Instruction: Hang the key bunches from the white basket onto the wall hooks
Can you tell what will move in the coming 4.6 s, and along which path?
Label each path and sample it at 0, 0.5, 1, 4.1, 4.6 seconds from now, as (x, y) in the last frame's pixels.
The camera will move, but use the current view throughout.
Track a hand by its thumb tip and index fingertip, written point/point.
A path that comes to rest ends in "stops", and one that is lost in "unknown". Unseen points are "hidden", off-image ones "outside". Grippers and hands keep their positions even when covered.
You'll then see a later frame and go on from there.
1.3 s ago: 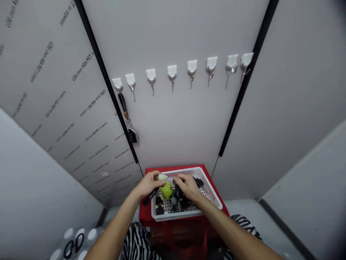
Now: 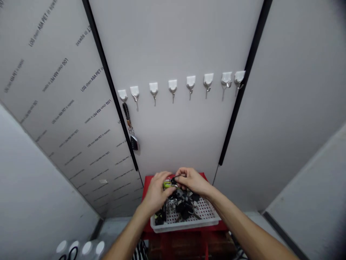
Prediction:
green charm keychain with black strap: (168, 186) (165, 190) (146, 162) hidden (143, 145)
left hand: (172, 187)/(172, 174) (169, 172)/(173, 165) (146, 140)/(150, 140) unknown
right hand: (175, 178)/(176, 179) (160, 163)/(158, 155) (139, 126)/(138, 129) unknown

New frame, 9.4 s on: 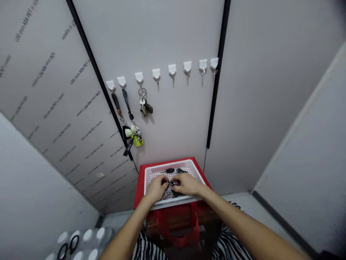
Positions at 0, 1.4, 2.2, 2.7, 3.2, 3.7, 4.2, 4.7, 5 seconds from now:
bunch of small black and silver keys: (170, 185) (162, 129) (159, 94) stops
bunch of large black-headed keys: (177, 190) (177, 190) (177, 190) (177, 190) (177, 190) (175, 185) (173, 170) (170, 169) (170, 169)
left hand: (167, 184)/(170, 183) (159, 127)/(158, 121) (155, 100)/(156, 91) (164, 174)/(165, 165) (171, 183)/(175, 177) (170, 182)/(174, 179) (172, 168)/(171, 166) (168, 164)/(167, 163) (167, 163)/(164, 156)
right hand: (174, 188)/(172, 185) (162, 121)/(162, 125) (162, 84)/(161, 87) (178, 173)/(176, 170) (178, 180)/(174, 177) (178, 189)/(176, 186) (175, 168)/(175, 165) (174, 174)/(172, 170) (174, 174)/(172, 171)

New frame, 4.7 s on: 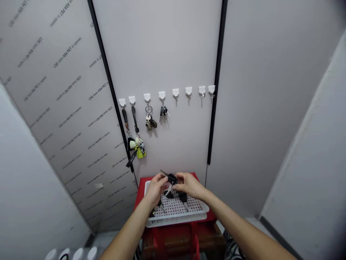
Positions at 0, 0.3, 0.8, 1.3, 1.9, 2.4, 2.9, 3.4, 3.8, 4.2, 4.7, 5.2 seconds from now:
black oval-headed keys: (168, 192) (168, 192) (168, 192) (168, 192) hidden hidden hidden (175, 143) (177, 108) (176, 113) stops
bunch of large black-headed keys: (171, 183) (170, 183) (172, 181) (168, 174) (168, 188) (169, 198) (176, 202) stops
left hand: (169, 178)/(168, 177) (168, 177)/(165, 169) (167, 178)/(166, 170) (170, 179)/(170, 171) (170, 175)/(171, 171) (165, 202)/(171, 194) (165, 203)/(171, 203) (173, 152)/(174, 143) (180, 116)/(181, 105) (173, 153)/(173, 145) (170, 202)/(172, 197) (169, 196)/(171, 197)
right hand: (174, 189)/(172, 184) (174, 188)/(172, 185) (177, 187)/(174, 184) (176, 174)/(173, 174) (171, 176)/(171, 179) (184, 192)/(177, 188) (178, 190)/(174, 189) (176, 136)/(176, 139) (181, 99)/(180, 101) (183, 117)/(180, 117) (181, 197)/(178, 195) (177, 201)/(170, 195)

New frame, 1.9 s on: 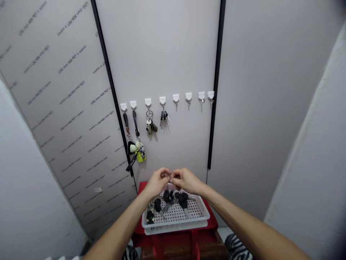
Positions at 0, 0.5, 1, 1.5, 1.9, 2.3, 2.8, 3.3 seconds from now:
black oval-headed keys: hidden hidden hidden (175, 148) (178, 113) (177, 118) stops
bunch of large black-headed keys: (169, 194) (169, 204) (176, 208) stops
left hand: (170, 180)/(171, 176) (165, 208)/(171, 200) (165, 208)/(171, 209) (173, 157)/(174, 148) (180, 121)/(181, 110) (173, 157)/(173, 149) (170, 208)/(172, 202) (169, 202)/(171, 202)
right hand: (171, 181)/(171, 184) (184, 198)/(177, 193) (179, 196)/(174, 195) (177, 141)/(176, 144) (181, 105)/(181, 106) (183, 122)/(181, 122) (181, 203)/(178, 201) (177, 207)/(170, 201)

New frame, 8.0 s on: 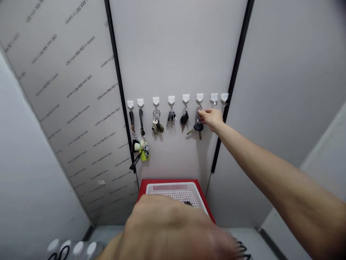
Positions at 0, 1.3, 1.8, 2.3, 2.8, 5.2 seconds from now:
small black-headed key bunch: hidden (180, 188) (209, 132) (214, 107) (215, 111) (215, 111)
bunch of large black-headed keys: (187, 210) (187, 210) (187, 210) (187, 210) (187, 210) (216, 107)
left hand: (155, 215)/(164, 202) (179, 182)/(178, 186) (207, 130)/(207, 127) (215, 112)/(215, 105) (195, 163)/(198, 157) unknown
right hand: (198, 110)/(200, 113) (181, 181)/(180, 182) (214, 124)/(213, 123) (222, 101)/(223, 100) (210, 150)/(205, 146) (240, 98)/(233, 100)

